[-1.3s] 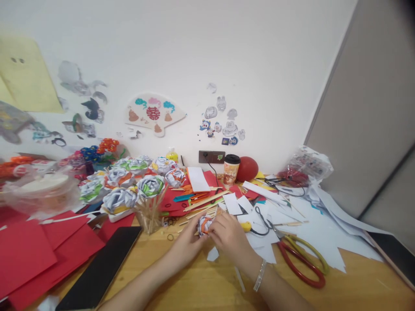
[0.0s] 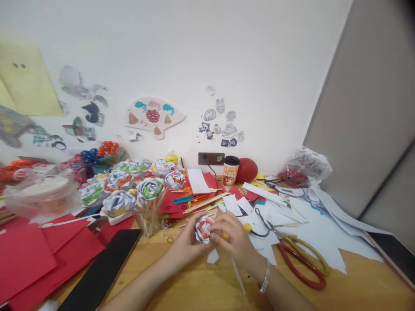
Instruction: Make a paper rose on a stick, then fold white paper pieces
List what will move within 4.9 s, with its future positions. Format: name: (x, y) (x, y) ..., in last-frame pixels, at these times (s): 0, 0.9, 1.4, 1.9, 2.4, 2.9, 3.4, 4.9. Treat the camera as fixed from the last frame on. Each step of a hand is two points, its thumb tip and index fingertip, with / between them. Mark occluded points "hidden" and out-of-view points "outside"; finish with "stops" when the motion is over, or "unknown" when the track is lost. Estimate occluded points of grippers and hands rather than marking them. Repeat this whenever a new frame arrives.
left hand: (215, 241)/(209, 215) (210, 241)/(209, 220) (214, 244)/(212, 221) (212, 243)/(208, 218) (208, 239)/(202, 216) (209, 239)/(204, 220) (210, 242)/(209, 224) (211, 243)/(209, 226)
right hand: (212, 232)/(208, 232) (214, 230)/(212, 236) (212, 229)/(212, 233) (216, 223)/(211, 224) (209, 234)/(205, 223) (207, 232)/(205, 222) (208, 234)/(208, 220) (213, 229)/(210, 234)

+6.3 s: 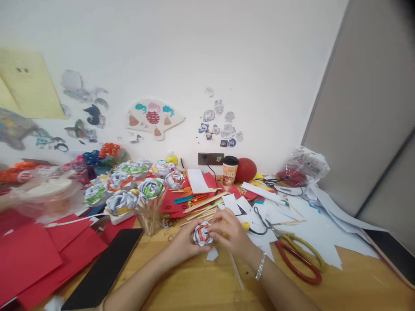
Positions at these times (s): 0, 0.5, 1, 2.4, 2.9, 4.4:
white and orange paper rose: (203, 234) (194, 221) (188, 215) (189, 216) (184, 214) (182, 210)
left hand: (210, 248)/(209, 226) (203, 229)/(197, 212) (195, 222)/(188, 207) (190, 221)/(190, 204) (188, 216)/(186, 204) (182, 208)/(183, 202)
right hand: (212, 231)/(208, 231) (214, 227)/(208, 214) (211, 229)/(205, 217) (287, 252)/(258, 237) (198, 224)/(195, 224) (209, 221)/(206, 223)

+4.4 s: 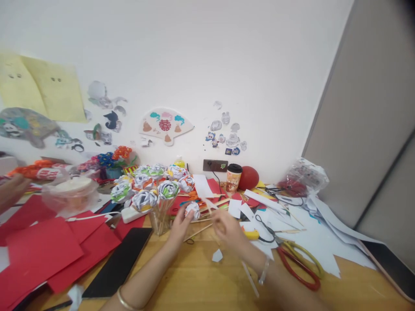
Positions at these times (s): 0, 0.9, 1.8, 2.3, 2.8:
white and orange paper rose: (192, 212) (193, 218) (194, 216) (201, 216) (203, 217)
wooden stick: (211, 210) (190, 242) stops
yellow hot glue gun: (249, 234) hidden (234, 231) (238, 229) (243, 226)
left hand: (193, 209)/(192, 204) (186, 211)/(201, 214) (189, 212)/(200, 206) (195, 215)/(199, 207) (197, 219)/(202, 208)
right hand: (216, 223)/(214, 224) (230, 225)/(222, 224) (240, 230)/(235, 228) unknown

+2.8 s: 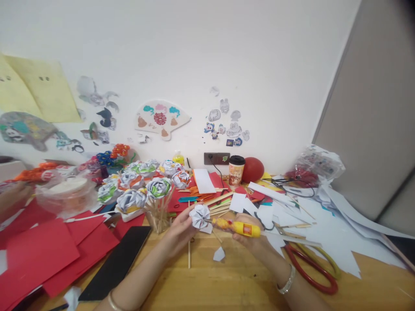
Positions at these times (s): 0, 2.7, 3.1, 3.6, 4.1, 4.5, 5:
white and orange paper rose: (200, 216) (187, 205) (186, 202) (188, 203) (188, 203) (188, 204) (191, 206)
wooden stick: (189, 241) (214, 211) (213, 208) (215, 210) stops
yellow hot glue gun: (241, 228) (253, 224) stops
white paper strip: hidden hidden (227, 230) (230, 226) (230, 221) (234, 235) (233, 234)
left hand: (192, 218)/(199, 205) (181, 201)/(189, 199) (180, 203)/(187, 197) (182, 202)/(187, 198) (184, 204)/(186, 197) (187, 206)/(186, 197) (192, 208)/(191, 198)
right hand: (229, 232)/(236, 234) (234, 220)/(226, 221) (237, 219)/(228, 216) (240, 218)/(231, 214) (241, 216)/(232, 215) (239, 217)/(233, 219) (237, 216)/(234, 221)

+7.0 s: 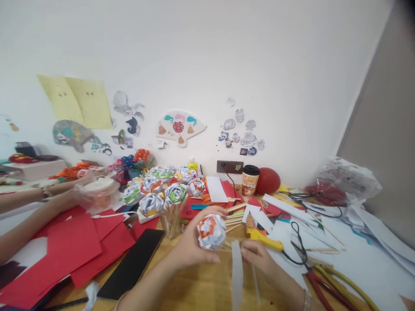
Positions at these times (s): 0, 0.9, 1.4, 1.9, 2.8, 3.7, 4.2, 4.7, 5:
white and orange paper rose: (211, 232) (221, 231) (235, 210) (223, 188) (219, 178) (220, 178) (216, 180) (223, 185) (216, 187)
wooden stick: (228, 245) (239, 249) (236, 231) (233, 215) (223, 218) (221, 214) (229, 225) (235, 242) (239, 240)
white paper strip: (237, 272) (251, 274) (251, 262) (239, 234) hidden (244, 229) hidden hidden hidden
left hand: (216, 267)/(220, 217) (244, 246)/(237, 222) (251, 239)/(246, 211) (237, 212)/(237, 218) (224, 205)/(225, 213) (225, 206)/(224, 217) (226, 209)/(228, 215) (233, 213)/(234, 222) (228, 211)/(231, 220)
right hand: (239, 250)/(243, 263) (249, 246)/(255, 260) (251, 242)/(251, 255) (239, 228)/(232, 223) (237, 219)/(233, 214) (250, 208)/(240, 219) (231, 219)/(224, 216) (232, 221)/(231, 229) (241, 218)/(240, 228)

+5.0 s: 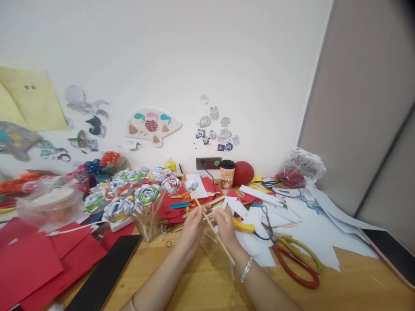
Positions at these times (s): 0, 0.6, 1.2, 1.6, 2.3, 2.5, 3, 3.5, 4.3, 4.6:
white and orange paper rose: (191, 185) (201, 180) (204, 181) (206, 181) (209, 180) (215, 184) (220, 193) (212, 185) (195, 178) (212, 187)
wooden stick: (214, 231) (205, 222) (203, 225) (203, 224) (203, 210) (204, 213) (200, 214) (202, 210) (190, 205) (196, 210)
left hand: (202, 206)/(207, 214) (208, 207)/(206, 216) (208, 208)/(207, 217) (209, 208)/(208, 217) (209, 208)/(206, 215) (215, 216)/(211, 212) (205, 213)/(205, 222) (208, 209)/(208, 214) (198, 201)/(194, 214) (206, 208)/(203, 212)
right hand: (216, 210)/(216, 219) (216, 206)/(214, 212) (214, 210)/(213, 217) (218, 205)/(219, 221) (217, 205)/(221, 221) (216, 204)/(212, 216) (210, 209)/(208, 223) (207, 212)/(205, 209) (206, 218)/(201, 204) (207, 219)/(200, 205)

